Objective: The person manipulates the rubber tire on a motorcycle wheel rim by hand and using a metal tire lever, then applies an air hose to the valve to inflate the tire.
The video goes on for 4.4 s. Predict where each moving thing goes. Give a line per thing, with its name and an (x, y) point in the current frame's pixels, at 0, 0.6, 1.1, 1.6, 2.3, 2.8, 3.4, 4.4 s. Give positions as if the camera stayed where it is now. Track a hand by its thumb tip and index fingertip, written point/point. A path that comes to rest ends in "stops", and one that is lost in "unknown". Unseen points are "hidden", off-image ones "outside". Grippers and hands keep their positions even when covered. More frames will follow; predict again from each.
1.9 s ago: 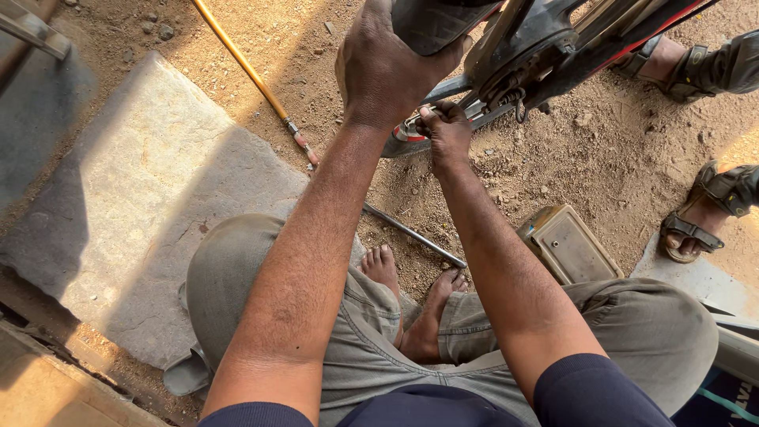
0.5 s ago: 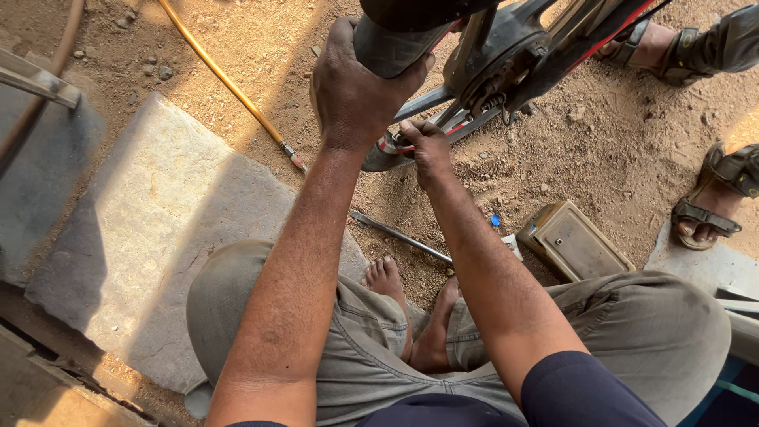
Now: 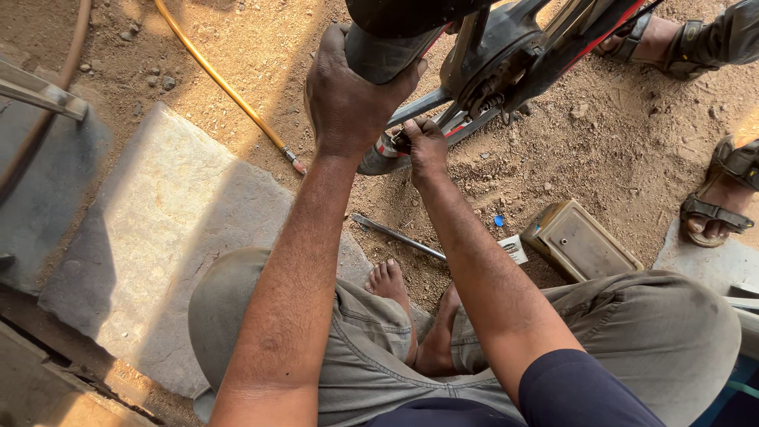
small metal valve tool: (400, 141) (503, 204) (559, 235) hidden hidden hidden hidden hidden
left hand: (421, 65)/(365, 36) (429, 65)/(388, 39) (423, 59)/(385, 43) (421, 63)/(363, 31) (422, 68)/(364, 35) (422, 74)/(366, 45) stops
right hand: (408, 120)/(408, 122) (504, 178)/(505, 187) (560, 238)/(578, 240) (449, 182)/(446, 177) (399, 141)/(398, 138) (399, 144)/(399, 137) (398, 141)/(403, 135) (399, 143)/(397, 137)

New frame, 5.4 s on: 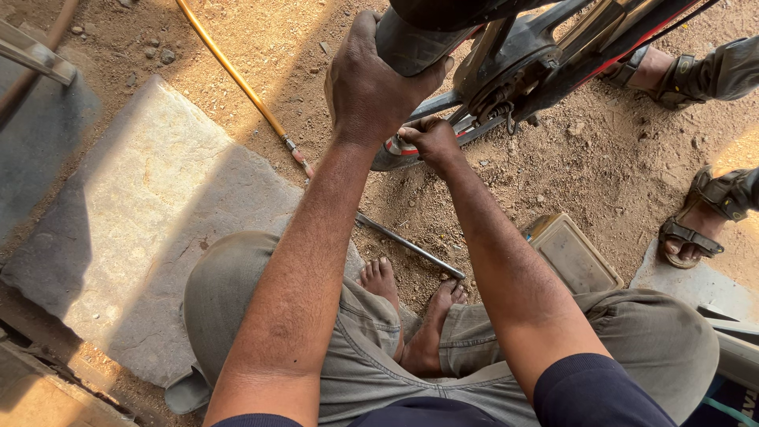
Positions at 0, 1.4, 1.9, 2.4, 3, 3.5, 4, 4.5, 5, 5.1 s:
right hand: (401, 131)/(402, 132) (400, 126)/(402, 137) (397, 129)/(402, 122) (400, 126)/(404, 122) (399, 131)/(401, 124) (422, 119)/(415, 137) (402, 136)/(398, 129) (405, 131)/(402, 131) (438, 128)/(419, 149) (437, 129)/(413, 143)

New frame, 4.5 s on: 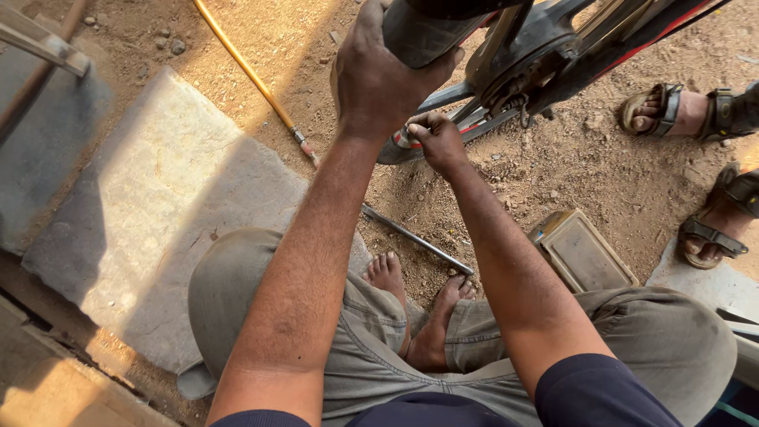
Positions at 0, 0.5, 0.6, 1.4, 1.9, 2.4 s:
right hand: (412, 126)/(409, 126) (446, 123)/(426, 144) (445, 124)/(421, 139) (419, 130)/(413, 131) (409, 130)/(408, 129) (406, 125)/(408, 132)

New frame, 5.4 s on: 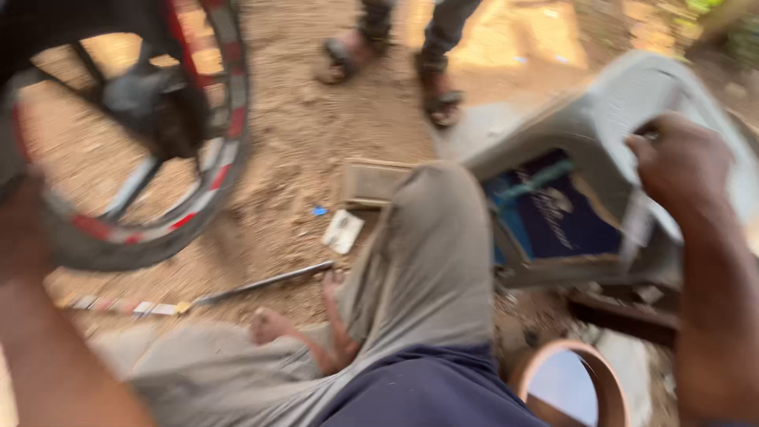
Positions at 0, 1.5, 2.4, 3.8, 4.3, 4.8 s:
small metal valve tool: (307, 217) (307, 217) (160, 231) (159, 233) (165, 227) (164, 223)
left hand: (71, 181)/(19, 168) (41, 176)/outside (42, 177)/outside (47, 179)/outside stops
right hand: (625, 141)/(637, 141) (205, 226)/(203, 214) (176, 214)/(176, 204) (162, 207)/(168, 199) (169, 204)/(178, 199) (170, 199)/(174, 195)

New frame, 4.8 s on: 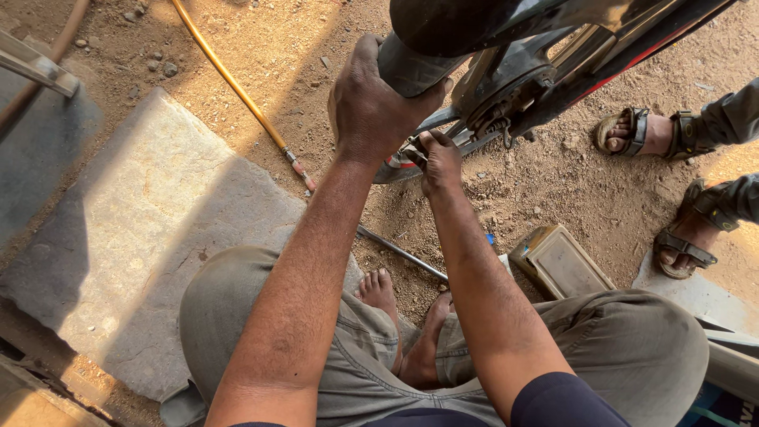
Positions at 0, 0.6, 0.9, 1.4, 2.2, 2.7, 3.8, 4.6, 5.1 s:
yellow air hose with metal nozzle: (255, 111) (255, 111) (255, 111) (255, 111) (255, 111) (255, 111) (255, 111) (255, 111) (252, 95)
small metal valve tool: (416, 153) (411, 156) (413, 153) (413, 156) (411, 158) (409, 151) (411, 159) (521, 198) (561, 225)
left hand: (443, 83)/(391, 52) (443, 83)/(390, 52) (442, 83)/(390, 51) (439, 81)/(388, 50) (440, 82)/(389, 50) (440, 82)/(387, 47) (442, 81)/(389, 45) (337, 187)/(318, 191) (329, 185)/(319, 194)
right hand: (424, 134)/(425, 132) (423, 135)/(422, 134) (420, 136)/(422, 135) (421, 138)/(420, 137) (416, 138)/(419, 134) (412, 142)/(409, 137) (416, 143)/(416, 147) (510, 178)/(505, 176) (551, 221)/(554, 220)

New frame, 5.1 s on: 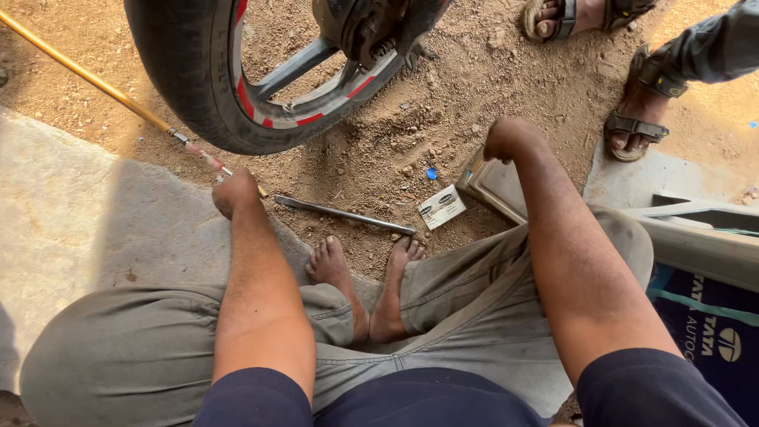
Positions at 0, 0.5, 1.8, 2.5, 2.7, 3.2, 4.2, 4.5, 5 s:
yellow air hose with metal nozzle: (119, 97) (144, 89) (613, 26) (548, 64) (545, 49) (523, 34) outside stops
small metal valve tool: (490, 160) hidden hidden (495, 181) hidden hidden hidden hidden hidden
left hand: (247, 174)/(242, 185) (274, 165)/(282, 167) (364, 189)/(343, 173) (332, 124)/(338, 130) (321, 101)/(324, 102) (308, 106)/(299, 134) (289, 93)/(241, 151) stops
right hand: (486, 156)/(491, 154) (387, 148)/(397, 145) (579, 29)/(543, 90) (499, 72)/(469, 83) (496, 54)/(467, 69) (471, 39)/(441, 56) (426, 7)/(412, 45) stops

